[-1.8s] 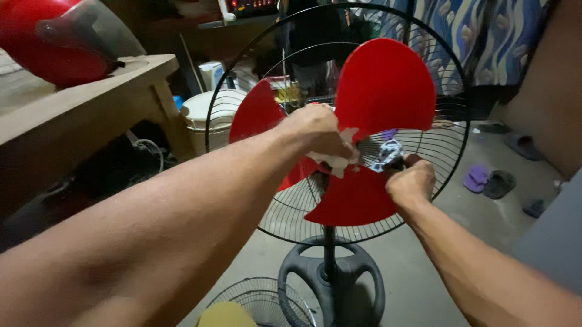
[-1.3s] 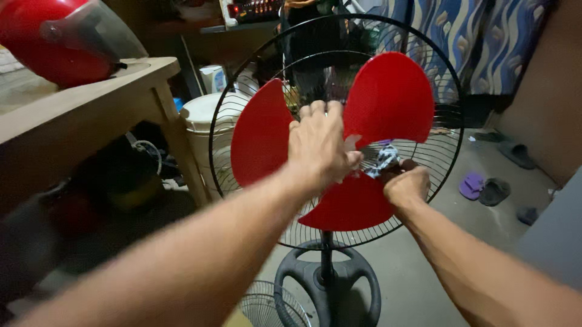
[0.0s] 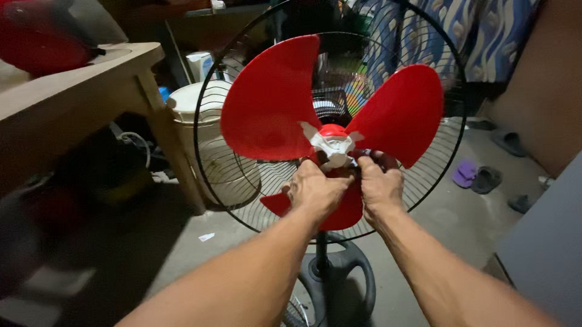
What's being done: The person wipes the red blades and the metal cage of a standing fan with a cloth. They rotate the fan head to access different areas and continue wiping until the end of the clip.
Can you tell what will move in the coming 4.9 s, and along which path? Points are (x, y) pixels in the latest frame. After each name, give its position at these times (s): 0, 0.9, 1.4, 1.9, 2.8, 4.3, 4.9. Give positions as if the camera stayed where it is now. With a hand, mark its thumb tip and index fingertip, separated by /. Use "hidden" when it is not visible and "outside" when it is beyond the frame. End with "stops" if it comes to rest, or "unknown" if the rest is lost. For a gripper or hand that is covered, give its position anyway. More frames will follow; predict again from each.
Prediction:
blue-grey patterned cloth: (373, 162) (374, 181) (363, 191) (349, 180) (351, 186) (344, 190) (328, 235)
red three-blade fan propeller: (333, 144) (336, 149) (336, 147) (333, 147) (333, 152) (336, 153) (333, 157)
left hand: (352, 178)/(316, 172) (352, 174)/(312, 175) (341, 182)/(309, 165) (344, 176)/(310, 162) (335, 183)/(309, 167) (338, 187)/(314, 167) (332, 189)/(311, 165)
right hand: (363, 158)/(366, 151) (369, 185)/(378, 179) (370, 218)/(367, 191) (359, 194)/(359, 177) (347, 195)/(345, 193) (329, 204)/(337, 173) (331, 237)/(331, 231)

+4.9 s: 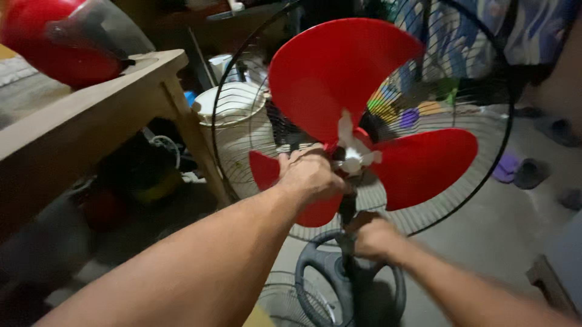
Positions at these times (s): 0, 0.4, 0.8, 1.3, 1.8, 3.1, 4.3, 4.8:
blue-grey patterned cloth: (350, 234) (354, 188) (350, 201) (344, 216) (343, 193) (328, 232) (312, 202) (311, 216)
left hand: (352, 188)/(331, 164) (340, 191)/(328, 165) (346, 192)/(331, 166) (339, 190)/(321, 149) (337, 190)/(327, 158) (324, 231)/(322, 222) (308, 192)/(303, 194) (299, 205)/(298, 199)
right hand: (353, 237)/(354, 230) (339, 193)/(340, 171) (344, 219)/(336, 214) (339, 223)/(352, 228) (327, 189)/(336, 173) (335, 234)/(327, 229) (338, 172)/(361, 154) (340, 174)/(356, 162)

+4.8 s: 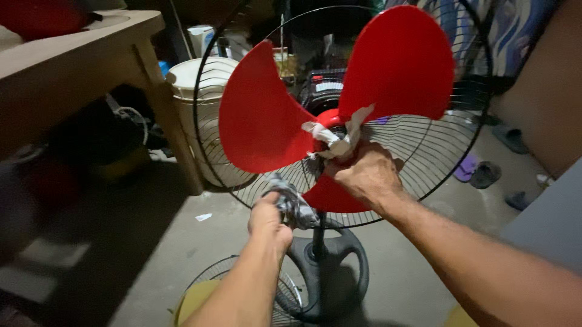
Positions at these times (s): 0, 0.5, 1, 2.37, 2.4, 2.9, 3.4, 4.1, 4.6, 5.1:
blue-grey patterned cloth: (291, 204) (290, 211) (314, 175) (290, 203) (290, 197) (296, 187) (290, 208) (296, 209) (296, 210) (292, 212)
left hand: (279, 193)/(278, 187) (291, 223)/(291, 220) (317, 185)/(313, 186) (293, 199)/(283, 203) (293, 195)/(283, 198) (299, 184)/(282, 187) (290, 214)/(281, 207) (287, 215)/(285, 209) (284, 219)/(279, 206) (287, 221)/(278, 210)
right hand: (327, 163)/(342, 153) (327, 162)/(353, 155) (335, 165)/(355, 155) (331, 163)/(354, 158) (330, 162)/(354, 156) (336, 163)/(356, 157) (331, 161)/(356, 155) (332, 162)/(356, 154) (330, 175)/(348, 179) (309, 157)/(332, 158)

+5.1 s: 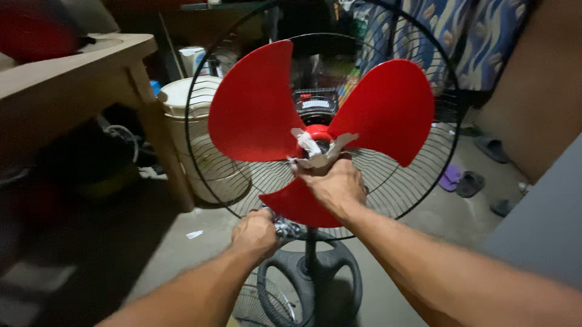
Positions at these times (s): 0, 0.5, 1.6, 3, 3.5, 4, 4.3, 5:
blue-grey patterned cloth: (284, 226) (281, 178) (242, 189) (270, 175) (239, 178) (208, 164) (273, 165) (218, 165)
left hand: (279, 236)/(270, 225) (263, 196)/(260, 179) (245, 201)/(232, 192) (265, 169)/(256, 160) (234, 173)/(225, 169) (219, 170)/(204, 170) (269, 155)/(259, 147) (209, 164)/(203, 161)
right hand: (297, 172)/(320, 172) (303, 173)/(329, 161) (305, 171)/(330, 161) (303, 171)/(326, 169) (300, 174)/(327, 163) (300, 169)/(324, 174) (299, 171)/(323, 170) (294, 173)/(323, 167)

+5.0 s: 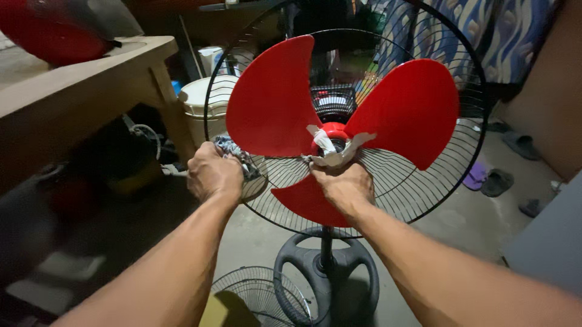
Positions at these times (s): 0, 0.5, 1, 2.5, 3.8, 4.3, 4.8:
blue-grey patterned cloth: (236, 158) (260, 143) (268, 151) (264, 135) (232, 107) (266, 110) (294, 150)
red three-blade fan propeller: (332, 145) (344, 143) (336, 145) (341, 146) (338, 142) (342, 147) (344, 143)
left hand: (229, 157)/(223, 155) (263, 149)/(255, 143) (240, 132)/(248, 127) (260, 128)/(255, 116) (230, 117)/(233, 112) (269, 123)/(263, 104) (281, 145)/(283, 140)
right hand: (312, 166)/(340, 160) (317, 160)/(354, 159) (313, 164)/(340, 170) (315, 159)/(350, 171) (311, 157)/(338, 171) (304, 159)/(327, 179) (318, 136)/(352, 97)

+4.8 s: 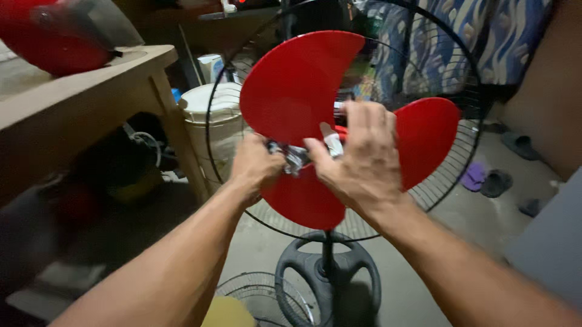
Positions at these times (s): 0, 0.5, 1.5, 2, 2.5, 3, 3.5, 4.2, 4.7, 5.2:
blue-grey patterned cloth: (288, 157) (254, 109) (297, 109) (289, 104) (268, 65) (305, 112) (270, 70) (290, 66) (307, 126) (274, 68)
left hand: (275, 152)/(277, 147) (244, 119)/(238, 105) (294, 114)/(297, 110) (285, 118)/(287, 103) (288, 88)/(285, 65) (308, 132)/(316, 127) (266, 94)/(269, 73) (291, 93)/(288, 65) (311, 136)/(316, 127) (288, 86)/(282, 66)
right hand: (311, 143)/(344, 106) (312, 142)/(359, 130) (311, 147)/(351, 141) (314, 149)/(337, 155) (313, 148)/(353, 142) (316, 150)/(354, 143) (321, 139)/(336, 159) (321, 139)/(343, 159) (316, 156)/(344, 158) (315, 150)/(347, 155)

